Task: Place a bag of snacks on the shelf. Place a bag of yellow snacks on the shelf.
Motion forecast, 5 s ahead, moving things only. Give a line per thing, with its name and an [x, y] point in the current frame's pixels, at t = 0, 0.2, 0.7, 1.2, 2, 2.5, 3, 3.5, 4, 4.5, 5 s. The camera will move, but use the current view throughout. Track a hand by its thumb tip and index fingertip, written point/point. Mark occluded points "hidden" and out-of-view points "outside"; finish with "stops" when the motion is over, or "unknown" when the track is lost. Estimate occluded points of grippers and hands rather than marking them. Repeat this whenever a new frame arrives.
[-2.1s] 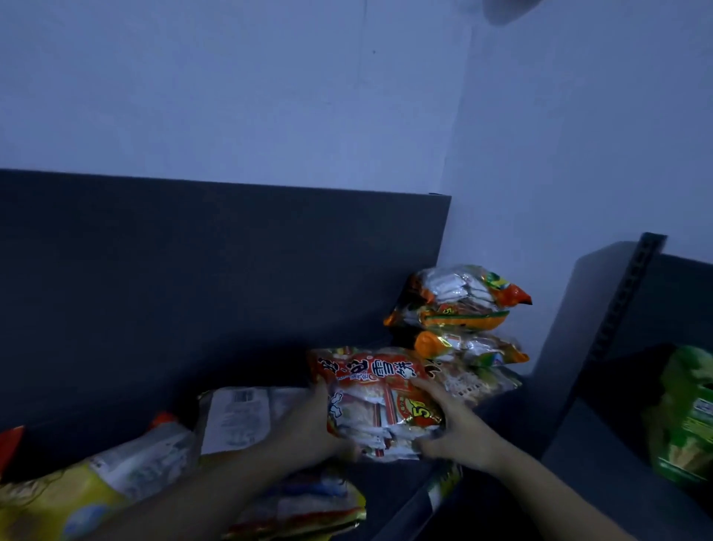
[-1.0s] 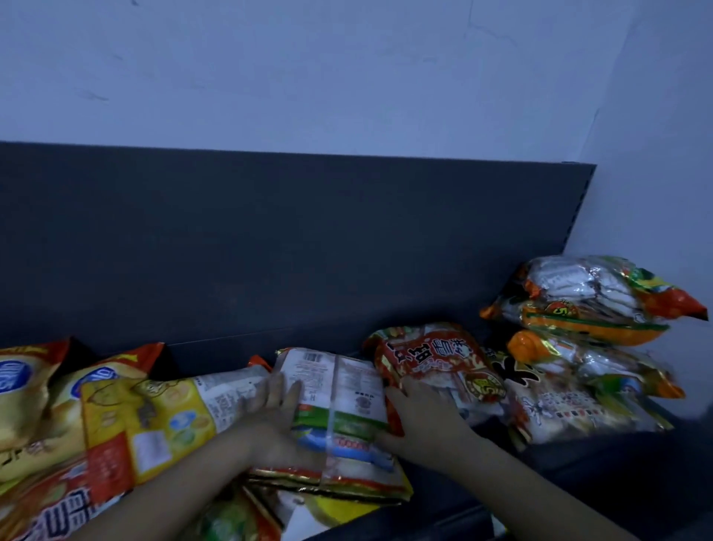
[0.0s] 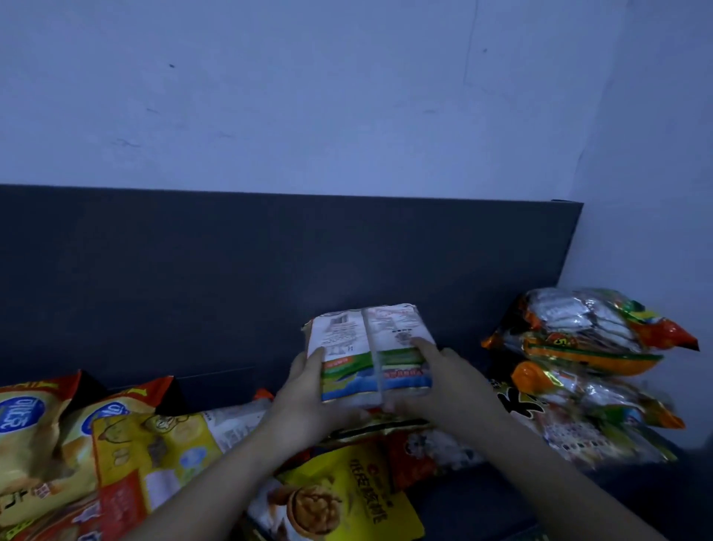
white snack pack with green and blue band: [370, 363] [433, 366] [451, 383] [457, 387] [457, 387] [457, 387] hidden hidden hidden hidden hidden
yellow and white walnut pouch: [334, 500] [334, 500] [334, 500] [334, 500] [315, 523] [252, 465] outside hidden hidden hidden hidden
left hand: [367, 408]/[328, 339] [442, 406]/[400, 344] [466, 433]/[413, 364] [342, 496]/[295, 438] outside/[278, 455] [184, 368]/[243, 394] outside unknown
right hand: [380, 400]/[405, 329] [449, 401]/[467, 342] [473, 427]/[478, 363] [387, 449]/[376, 388] [357, 510]/[332, 453] [333, 396]/[294, 386] [19, 430]/[20, 418] unknown

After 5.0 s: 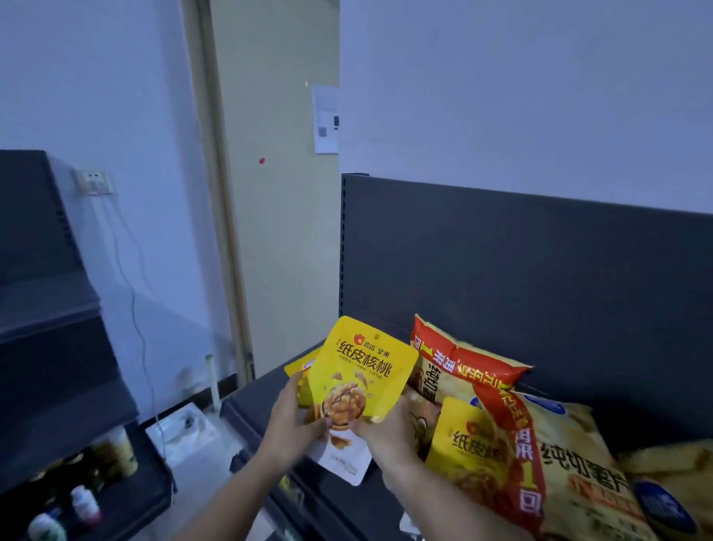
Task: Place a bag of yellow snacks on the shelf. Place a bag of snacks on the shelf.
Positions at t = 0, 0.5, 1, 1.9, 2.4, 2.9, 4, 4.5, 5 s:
yellow and white walnut pouch: [351, 396] [342, 388] [325, 406] stops
pale yellow potato chip bag: [563, 469] [563, 469] [563, 469] [490, 367] [378, 332] [378, 351] [359, 343] stops
left hand: [329, 422]/[313, 374] [340, 402]/[322, 374] [431, 397]/[427, 390] [474, 387]/[456, 325] [359, 340]/[360, 305] [361, 350]/[364, 322] outside outside/[611, 538] outside
right hand: [347, 423]/[381, 392] [329, 428]/[355, 382] [433, 405]/[437, 375] [489, 411]/[533, 366] [378, 346]/[393, 308] [376, 357]/[399, 331] outside outside outside

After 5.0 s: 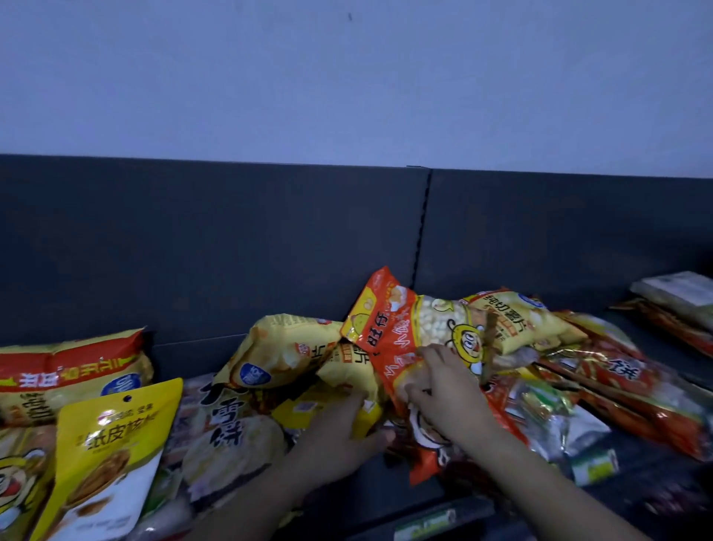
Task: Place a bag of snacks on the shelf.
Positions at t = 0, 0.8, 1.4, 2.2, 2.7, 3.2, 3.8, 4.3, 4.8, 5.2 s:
red snack bag with cartoon cow boy: [446, 424] [389, 410] [126, 362] [3, 437] outside stops
white snow cracker pack with black lettering: [223, 446] [223, 446] [223, 446] [223, 446] [218, 455] [212, 459] [231, 469] [245, 470] [232, 444] [226, 384]
left hand: [395, 426]/[382, 384] [400, 426]/[383, 379] [131, 440]/[101, 350] outside [180, 533]/[170, 499] outside/[111, 519] outside/[161, 508] outside/[165, 504] [157, 497]/[122, 471] [131, 432]/[116, 420]
right hand: [405, 378]/[412, 340] [384, 392]/[406, 401] [112, 412]/[131, 371] [4, 538]/[44, 438] [206, 516]/[242, 423] [220, 527]/[263, 428] [249, 526]/[261, 450] [266, 532]/[286, 482] [254, 493]/[286, 449] [261, 436]/[301, 395]

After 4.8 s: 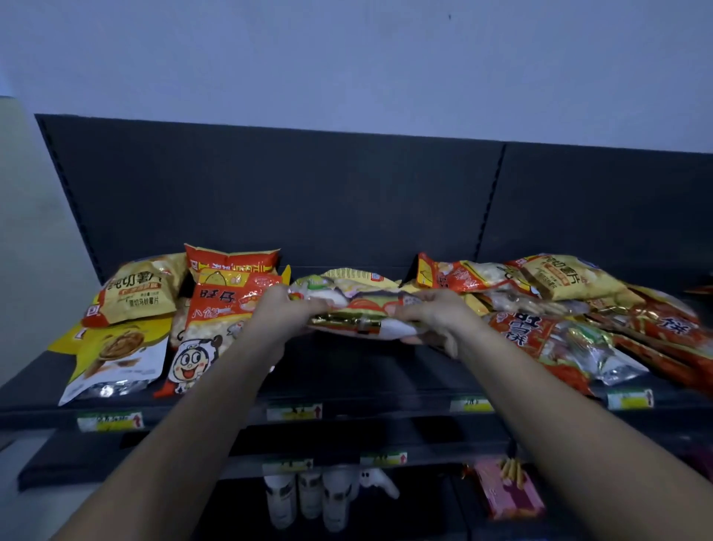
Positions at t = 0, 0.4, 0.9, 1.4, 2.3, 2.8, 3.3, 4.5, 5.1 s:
white snow cracker pack with black lettering: [354, 307] [360, 263] [426, 258] [666, 272] outside outside outside outside outside
red snow cracker bag with gold trim: [663, 332] [663, 332] [663, 332] [663, 332] [663, 332] [663, 332] [663, 332] [684, 342] outside
left hand: [332, 303]/[309, 293] [335, 254]/[317, 258] [407, 300]/[372, 247] [652, 316]/[612, 255] outside outside outside outside/[660, 322] unknown
right hand: [381, 311]/[395, 302] [398, 264]/[413, 260] [462, 296]/[492, 253] outside outside outside outside outside/[709, 318] outside

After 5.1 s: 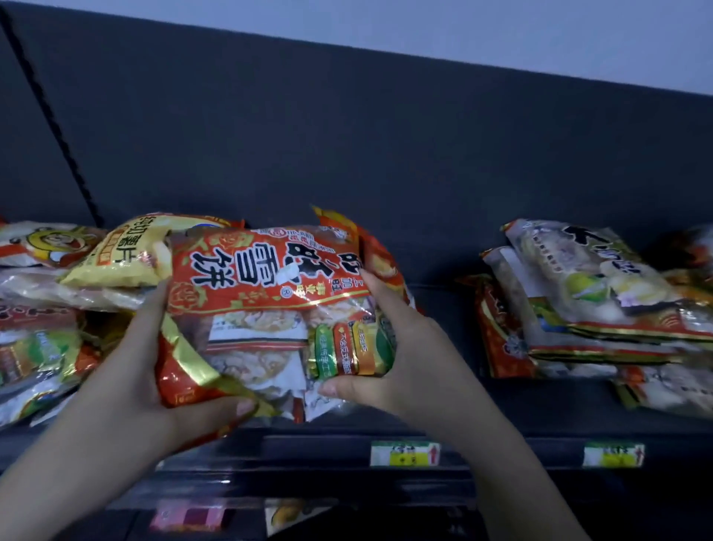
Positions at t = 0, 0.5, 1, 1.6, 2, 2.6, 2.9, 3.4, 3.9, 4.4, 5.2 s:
red snow cracker bag with gold trim: [276, 318] [591, 192] [608, 236] [610, 243] stops
red snow cracker bag with gold trim: [39, 357] [39, 357] [39, 357] [39, 357] [39, 357] outside outside outside outside [664, 289] outside
right hand: [314, 394]/[355, 260] [627, 253]/[665, 150] [633, 271]/[642, 221] [497, 252]/[500, 200] [100, 384]/[117, 321] outside/[57, 298] outside/[17, 304] outside [28, 427]/[165, 268] outside outside

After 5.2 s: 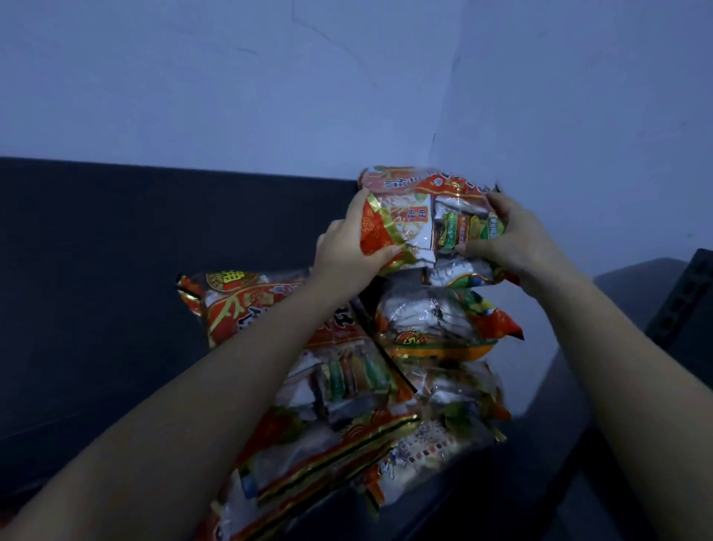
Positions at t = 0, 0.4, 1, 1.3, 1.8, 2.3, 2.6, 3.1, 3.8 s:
red snow cracker bag with gold trim: [432, 223] [448, 242] [444, 264] [433, 263] [370, 278] hidden hidden hidden hidden
left hand: [403, 242]/[369, 184] [415, 273]/[405, 233] [376, 272]/[376, 251] [378, 270]/[382, 248] outside unknown
right hand: [458, 251]/[480, 196] [456, 290]/[479, 238] [425, 277]/[453, 270] [421, 247]/[457, 229] [83, 399]/[78, 322] unknown

